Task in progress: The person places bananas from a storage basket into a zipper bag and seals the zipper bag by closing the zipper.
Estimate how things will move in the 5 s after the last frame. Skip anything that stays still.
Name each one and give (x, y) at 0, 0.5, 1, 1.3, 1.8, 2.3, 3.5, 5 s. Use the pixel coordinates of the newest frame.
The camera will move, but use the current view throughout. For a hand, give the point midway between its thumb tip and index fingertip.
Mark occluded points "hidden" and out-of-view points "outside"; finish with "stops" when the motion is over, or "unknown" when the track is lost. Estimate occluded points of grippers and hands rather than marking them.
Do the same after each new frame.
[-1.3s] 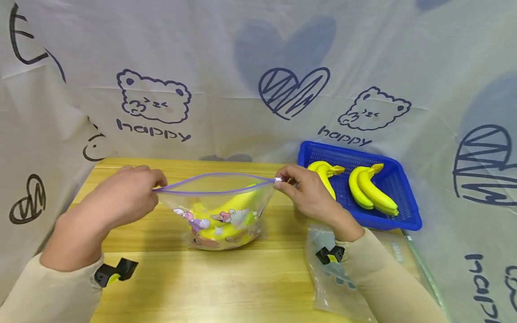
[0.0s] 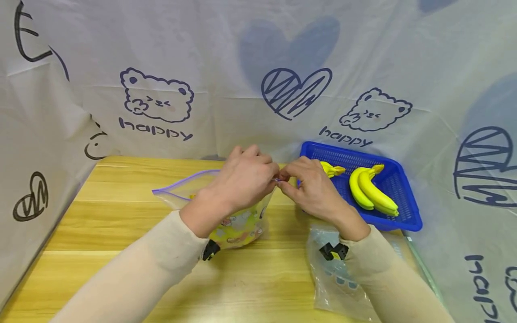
purple-zip cartoon bag of bananas: (230, 218) (230, 218) (229, 219) (228, 219) (228, 219) (228, 216) (229, 214) (236, 201)
left hand: (272, 179) (263, 181) (258, 182) (255, 184) (248, 185) (225, 184) (184, 184) (204, 178)

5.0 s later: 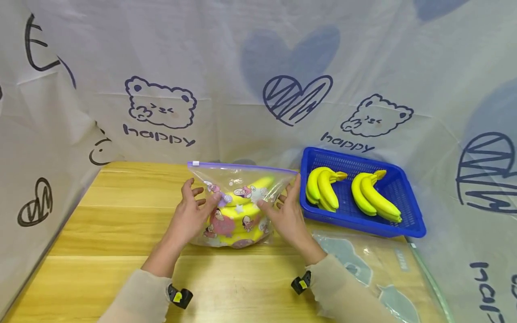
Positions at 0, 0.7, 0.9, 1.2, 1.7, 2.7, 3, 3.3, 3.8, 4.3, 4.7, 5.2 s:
purple-zip cartoon bag of bananas: (238, 206) (231, 203) (229, 204) (225, 204) (224, 204) (152, 199) (133, 196) (124, 194) (122, 192) stops
green-zip clear bag with blue print: (376, 280) (376, 280) (376, 280) (376, 280) (376, 280) (376, 280) (376, 280) (376, 280) (376, 280) (376, 280) (376, 278) (356, 276)
left hand: (206, 183) (212, 197) (216, 199) (241, 199) (245, 204) (173, 197) (152, 195) (141, 192) (139, 192) (144, 196) stops
right hand: (278, 184) (252, 200) (246, 206) (248, 207) (285, 197) (291, 203) (291, 204) (291, 203) (291, 203) (304, 210) (322, 231) (294, 240)

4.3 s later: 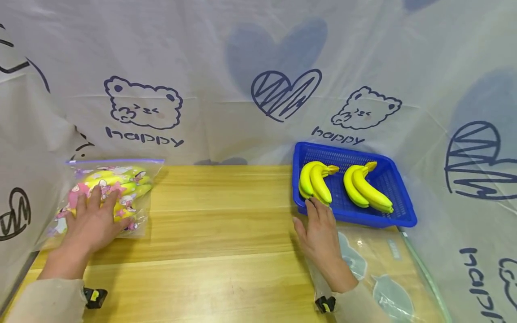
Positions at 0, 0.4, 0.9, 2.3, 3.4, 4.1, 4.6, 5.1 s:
green-zip clear bag with blue print: (372, 272) (370, 274) (350, 272) (275, 264) (238, 258) (211, 243) stops
left hand: (132, 200) (132, 202) (131, 202) (214, 227) (215, 260) (191, 248) (189, 243) (231, 237)
right hand: (298, 207) (316, 227) (289, 238) (281, 226) (261, 236) (237, 221) (264, 212) (274, 224)

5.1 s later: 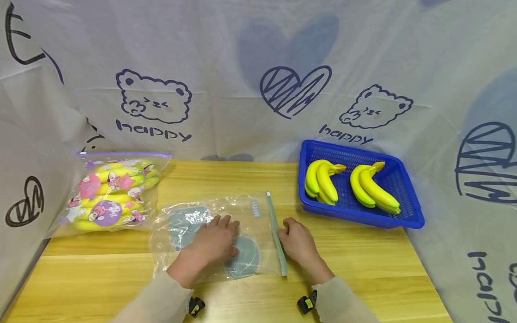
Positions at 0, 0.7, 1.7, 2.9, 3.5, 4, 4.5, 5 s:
green-zip clear bag with blue print: (218, 238) (213, 238) (227, 207) (239, 214) (242, 213) (238, 209) (241, 213) (243, 212)
left hand: (236, 233) (247, 221) (245, 187) (229, 183) (218, 186) (214, 185) (219, 190) (219, 189)
right hand: (279, 221) (264, 221) (268, 187) (277, 188) (281, 190) (271, 184) (285, 195) (279, 199)

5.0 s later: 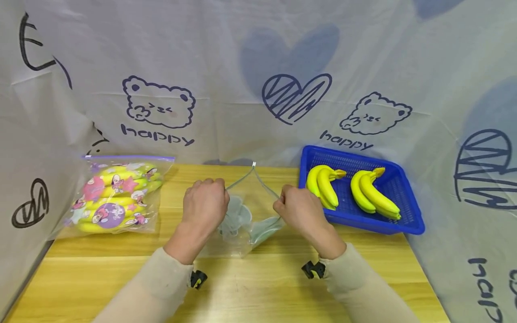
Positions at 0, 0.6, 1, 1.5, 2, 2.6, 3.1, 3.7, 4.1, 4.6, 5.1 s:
right hand: (280, 203) (280, 200) (280, 204) (275, 204) (277, 196) (323, 180) (333, 194) (328, 186) (323, 179) stops

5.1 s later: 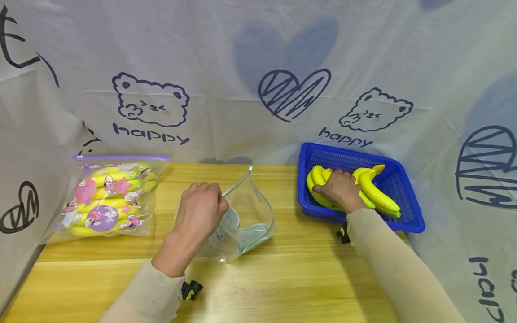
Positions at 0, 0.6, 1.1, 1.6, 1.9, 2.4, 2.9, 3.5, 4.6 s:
green-zip clear bag with blue print: (236, 220) (236, 220) (236, 221) (235, 219) (228, 223) (227, 220) (228, 218) (227, 204) (227, 203)
yellow banana bunch: (323, 186) (328, 185) (330, 180) (309, 178) (265, 214) (263, 213) (262, 213) (257, 201) (251, 197)
left hand: (217, 202) (217, 201) (218, 201) (218, 198) (223, 197) (236, 200) (234, 210) (243, 207) (242, 202)
right hand: (321, 180) (327, 180) (330, 177) (314, 180) (276, 215) (262, 209) (254, 201) (253, 189) (247, 187)

